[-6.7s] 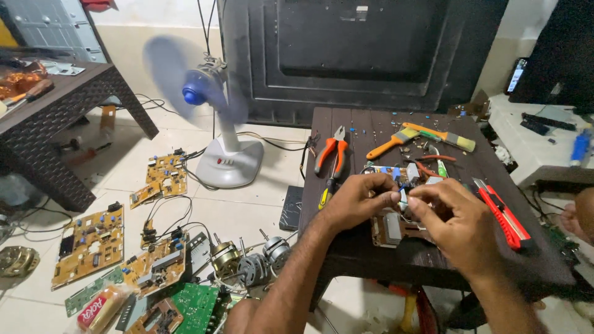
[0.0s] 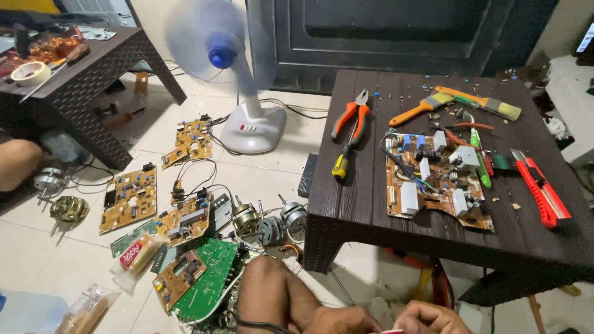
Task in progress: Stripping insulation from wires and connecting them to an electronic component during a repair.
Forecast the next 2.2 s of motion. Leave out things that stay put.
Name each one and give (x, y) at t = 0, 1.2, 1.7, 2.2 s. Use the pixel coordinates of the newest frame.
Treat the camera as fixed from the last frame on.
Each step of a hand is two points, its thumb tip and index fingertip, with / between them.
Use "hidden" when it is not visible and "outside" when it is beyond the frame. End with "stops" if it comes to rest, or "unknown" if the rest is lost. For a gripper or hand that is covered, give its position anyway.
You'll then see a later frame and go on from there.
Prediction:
black power cord with exposed wire ends: (277, 328) (294, 311) (299, 312) (298, 317)
left hand: outside (365, 293)/(368, 296) (375, 309)/(376, 309) (374, 306)/(375, 307)

